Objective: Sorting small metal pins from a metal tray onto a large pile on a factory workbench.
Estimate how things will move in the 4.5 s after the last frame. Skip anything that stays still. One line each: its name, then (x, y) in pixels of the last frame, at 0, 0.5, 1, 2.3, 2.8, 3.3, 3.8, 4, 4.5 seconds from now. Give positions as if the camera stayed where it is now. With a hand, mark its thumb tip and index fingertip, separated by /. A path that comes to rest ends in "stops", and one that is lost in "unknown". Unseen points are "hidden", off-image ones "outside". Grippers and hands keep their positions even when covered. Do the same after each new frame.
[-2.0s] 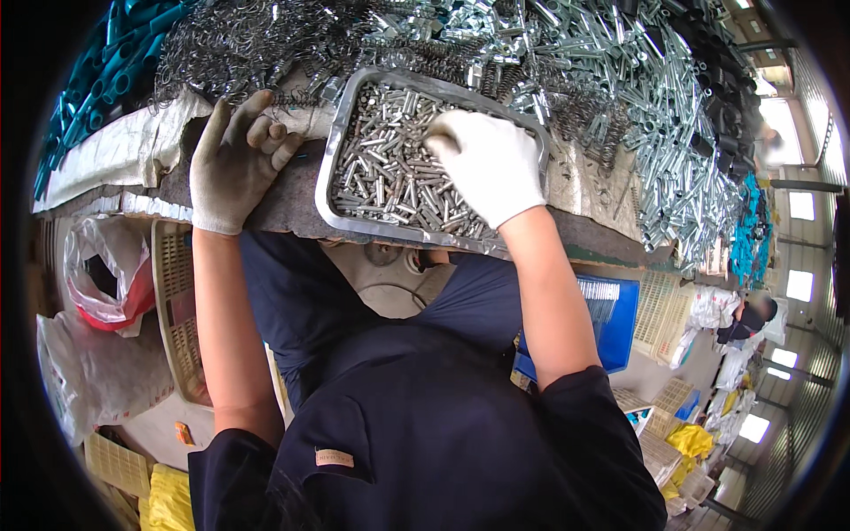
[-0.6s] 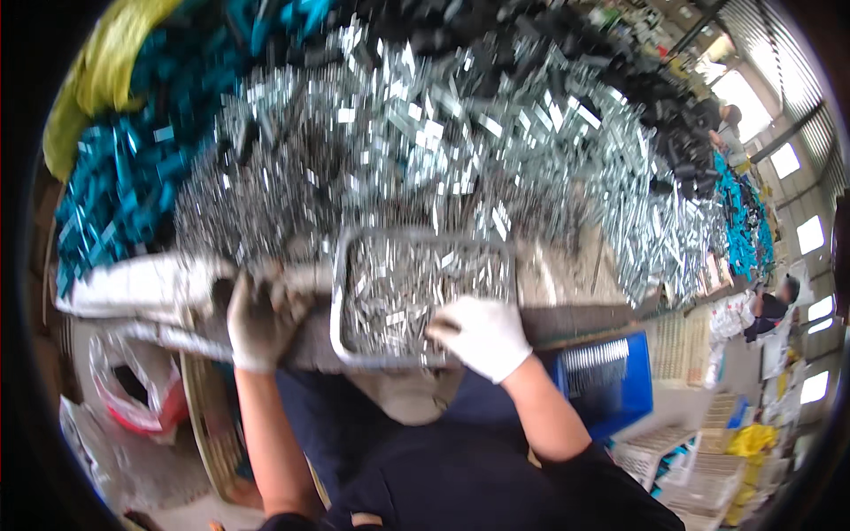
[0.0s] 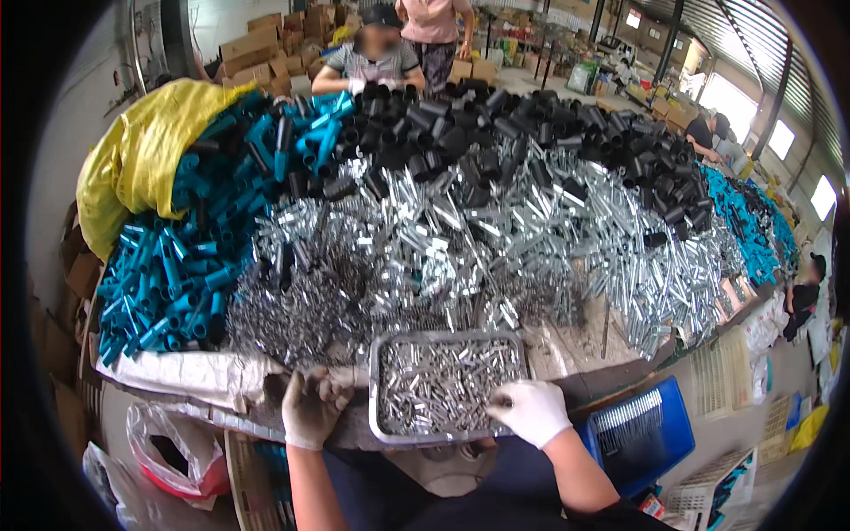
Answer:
handful of small metal pins: (501, 401) (527, 362) (490, 396) (484, 398) (474, 395) (528, 391) (509, 406) (492, 411) (532, 404)
right hand: (487, 407)/(497, 400) (506, 365)/(505, 358) (486, 399)/(486, 391) (474, 399)/(477, 392) (468, 396)/(472, 393) (536, 363)/(534, 383) (506, 412)/(498, 406) (493, 414)/(488, 407) (540, 385)/(529, 394)

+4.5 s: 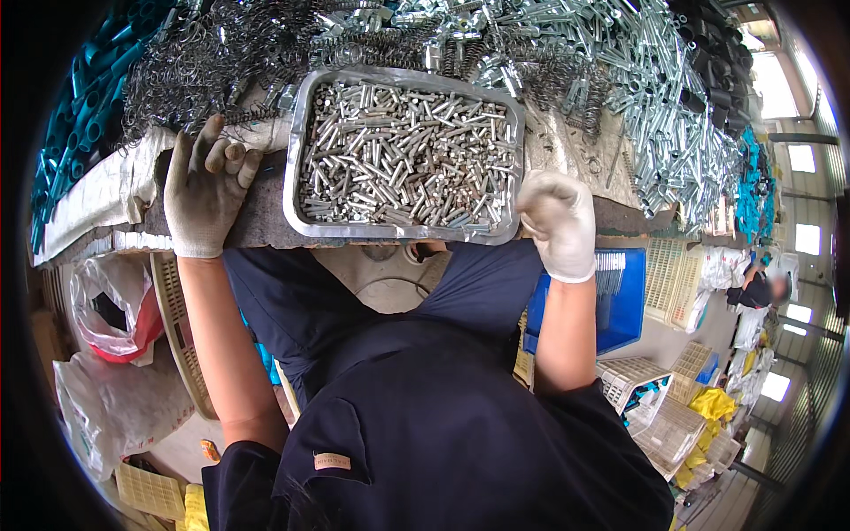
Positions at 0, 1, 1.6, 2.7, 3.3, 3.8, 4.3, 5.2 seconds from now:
handful of small metal pins: (534, 216) (483, 206) (482, 207) (473, 202) (546, 172) (522, 176) (527, 195) (491, 196)
right hand: (552, 191)/(532, 200) (469, 207)/(471, 200) (468, 213)/(465, 204) (463, 209)/(465, 201) (552, 166)/(537, 158) (498, 184)/(495, 176) (513, 170)/(502, 178) (479, 194)/(479, 184)

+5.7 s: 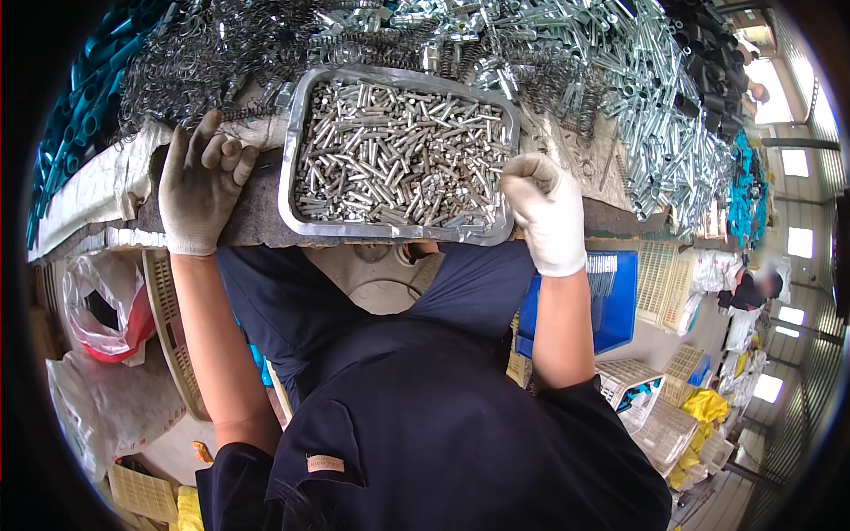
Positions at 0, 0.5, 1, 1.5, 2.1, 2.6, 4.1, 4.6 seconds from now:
handful of small metal pins: (526, 182) (482, 209) (482, 203) (518, 190) (520, 191) (478, 178) (483, 181) (439, 193)
right hand: (510, 181)/(500, 187) (466, 207)/(470, 198) (464, 199)/(465, 195) (494, 181)/(486, 178) (494, 186)/(494, 186) (464, 173)/(471, 170) (465, 186)/(464, 171) (431, 192)/(431, 185)

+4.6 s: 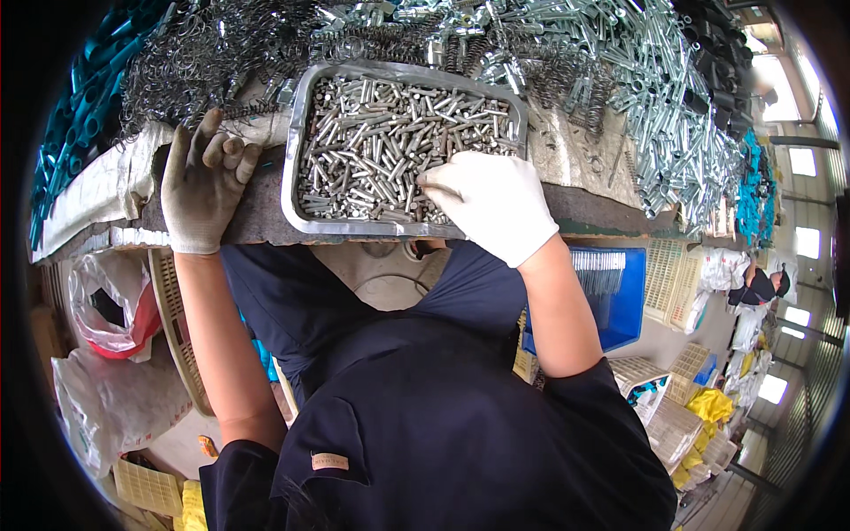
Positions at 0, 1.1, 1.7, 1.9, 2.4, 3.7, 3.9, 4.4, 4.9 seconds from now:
handful of small metal pins: (444, 190) (532, 404) hidden hidden hidden hidden hidden hidden hidden
left hand: (181, 134)/(220, 110) (162, 132)/(188, 111) (179, 144)/(186, 119) (170, 140)/(201, 120) (175, 141)/(207, 120) (182, 138)/(217, 117) (173, 130)/(208, 112) (189, 143)/(221, 134) (189, 140)/(219, 129)
right hand: (436, 189)/(435, 182) (551, 404)/(541, 400) (567, 394)/(563, 378) (580, 391)/(572, 375) (626, 396)/(617, 392) (515, 143)/(510, 127) (503, 135)/(502, 128) (490, 151)/(492, 150) (498, 139)/(502, 141)

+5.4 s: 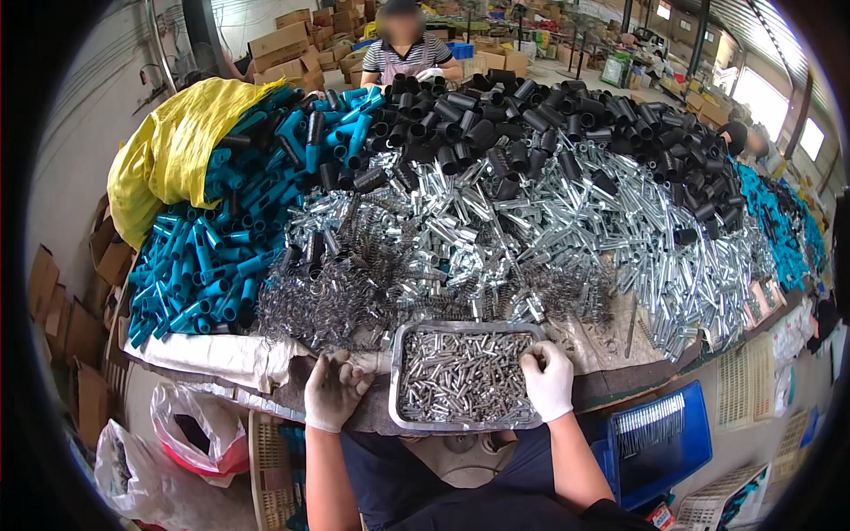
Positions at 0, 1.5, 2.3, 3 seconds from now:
right hand: (527, 357)/(531, 358) (506, 359)/(510, 345) (492, 387)/(490, 379) (503, 355)/(508, 346)

